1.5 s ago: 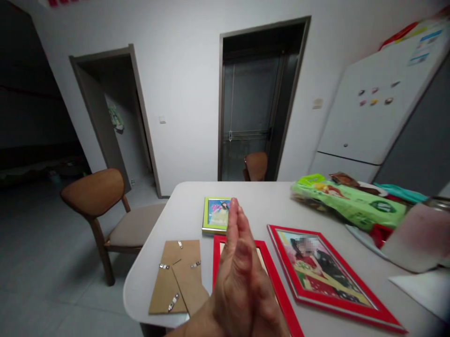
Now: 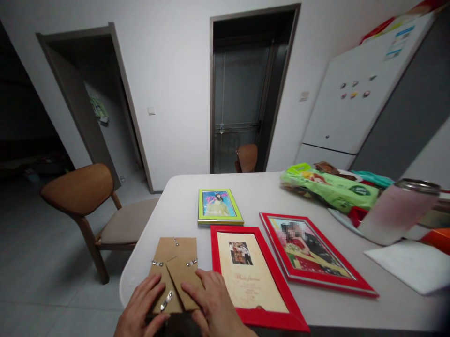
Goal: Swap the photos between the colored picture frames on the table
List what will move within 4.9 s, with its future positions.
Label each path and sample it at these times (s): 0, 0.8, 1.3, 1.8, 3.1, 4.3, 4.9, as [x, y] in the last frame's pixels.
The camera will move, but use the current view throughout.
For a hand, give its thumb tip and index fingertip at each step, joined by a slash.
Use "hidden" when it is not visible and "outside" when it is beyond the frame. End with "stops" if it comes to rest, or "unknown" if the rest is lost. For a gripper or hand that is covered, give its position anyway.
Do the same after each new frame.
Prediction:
red picture frame: [245, 270] [245, 270] [245, 270] [245, 270] [227, 287] [227, 296] [227, 294]
brown backing board with stand: [174, 271] [242, 264] [245, 265] [237, 273] [226, 287] hidden [224, 298]
left hand: [166, 313]/[164, 285] [241, 305]/[240, 281] [247, 336]/[235, 272] [228, 315]/[226, 274] outside/[222, 302] outside/[224, 329] outside/[224, 322]
right hand: [196, 314]/[183, 287] [280, 308]/[263, 282] [289, 302]/[267, 281] unknown

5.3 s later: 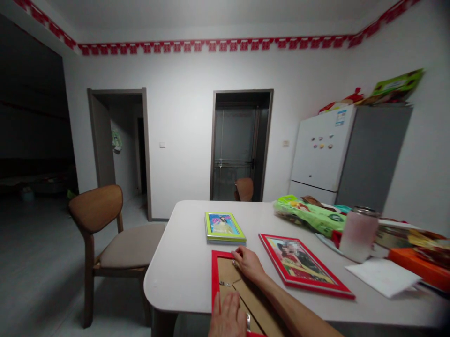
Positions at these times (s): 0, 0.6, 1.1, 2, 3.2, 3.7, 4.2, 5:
red picture frame: [239, 288] [260, 259] [303, 252] [299, 260] stops
green picture frame: [224, 227] [224, 227] [224, 227] [224, 225] [239, 244] [257, 303] [248, 310] [238, 297]
brown backing board with stand: hidden hidden hidden hidden hidden [260, 303] [249, 308] [236, 290]
photo print with cream back: [224, 226] [224, 226] [224, 226] [224, 224] [238, 244] hidden hidden hidden
left hand: [242, 322]/[246, 313] [273, 273]/[262, 263] [294, 266]/[288, 250] [215, 236]/[211, 228] [236, 283]/[228, 264] [237, 284]/[241, 276] [221, 304]/[212, 272] [213, 290]/[207, 269]
right hand: [235, 252]/[236, 255] [264, 275]/[253, 272] [322, 250]/[320, 244] unknown

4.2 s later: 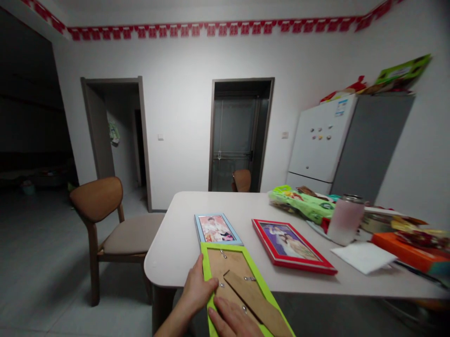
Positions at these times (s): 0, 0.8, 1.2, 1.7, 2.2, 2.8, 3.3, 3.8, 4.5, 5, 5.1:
green picture frame: [239, 286] [230, 275] [230, 274] [229, 276] [227, 275] [228, 274] [228, 272] [232, 273] [231, 274] [236, 268] [236, 267]
brown backing board with stand: [239, 283] [228, 268] [228, 273] [228, 270] [221, 273] [222, 270] [228, 271] [228, 268] [176, 266] stops
photo print with cream back: hidden hidden hidden hidden hidden hidden hidden hidden [230, 274] [235, 267] [234, 263]
left hand: [213, 280]/[206, 254] [208, 269]/[203, 251] [207, 268]/[204, 252] [205, 266]/[203, 253] [206, 266]/[205, 251] [206, 264]/[206, 251] [205, 265]/[206, 250] [207, 260]/[204, 249] [168, 257]/[169, 251] [208, 271]/[203, 249] [237, 288]/[228, 255]

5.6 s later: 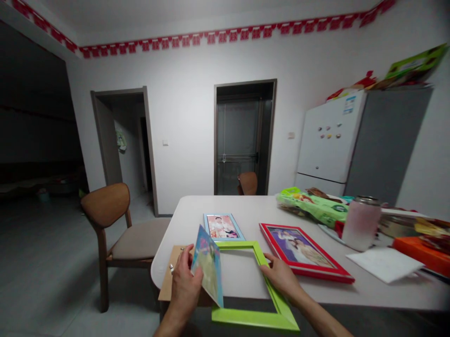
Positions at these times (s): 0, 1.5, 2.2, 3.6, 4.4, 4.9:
brown backing board with stand: [177, 271] [177, 271] [177, 271] [182, 268] [237, 274] [237, 274]
photo print with cream back: [208, 265] [222, 259] [244, 276] [242, 278] hidden hidden
left hand: [198, 268]/[195, 247] [216, 265]/[218, 254] [235, 330]/[225, 286] [172, 302]/[175, 277] [237, 309]/[236, 292] [248, 336]/[240, 300]
right hand: [263, 264]/[262, 253] [234, 259]/[231, 258] [256, 262]/[245, 257] [194, 289]/[195, 270] [262, 295]/[251, 282] [256, 271]/[250, 265]

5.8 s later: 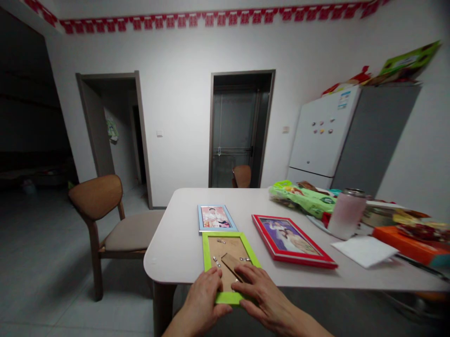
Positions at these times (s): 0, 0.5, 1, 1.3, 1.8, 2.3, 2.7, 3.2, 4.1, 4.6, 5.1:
green picture frame: [231, 264] [229, 263] [228, 266] [229, 272] [228, 270] [235, 258] [267, 230] [291, 231] stops
brown backing board with stand: [230, 263] [228, 261] [228, 264] [227, 271] [228, 270] [236, 256] hidden hidden hidden hidden hidden
photo print with cream back: hidden hidden hidden hidden hidden hidden [267, 229] [291, 230] stops
light blue picture frame: [216, 218] [216, 218] [216, 218] [216, 218] [216, 218] [216, 218] [216, 218] [216, 218] [220, 236] [223, 247] [223, 249]
left hand: [228, 314]/[226, 285] [225, 314]/[223, 280] [223, 316]/[221, 277] [223, 328]/[223, 293] [222, 315]/[223, 289] unknown
right hand: [242, 303]/[231, 290] [225, 270]/[217, 261] [220, 264]/[214, 263] [221, 242]/[223, 246] [224, 238]/[226, 242] [259, 245]/[253, 251] [281, 237]/[269, 234] [306, 228]/[305, 224] [246, 247]/[242, 237] [254, 256]/[247, 246] [234, 263]/[228, 249]

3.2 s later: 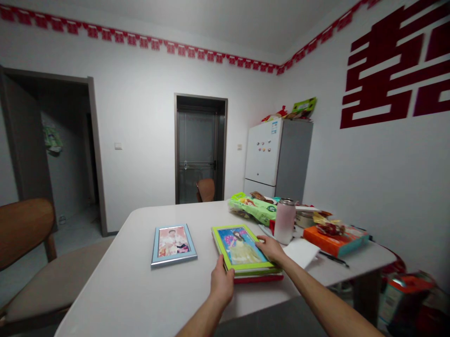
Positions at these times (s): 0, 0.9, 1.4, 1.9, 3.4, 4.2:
light blue picture frame: [173, 244] [175, 268] [175, 285] [175, 289] [182, 305] [180, 306]
left hand: [231, 268]/[225, 251] [184, 310]/[180, 286] [188, 320]/[199, 297] [154, 317]/[143, 289] outside/[164, 331] outside/[166, 330]
right hand: [257, 242]/[256, 237] [201, 279]/[198, 265] [206, 292]/[201, 278] [183, 308]/[180, 287] [160, 308]/[157, 308] [177, 273]/[174, 272]

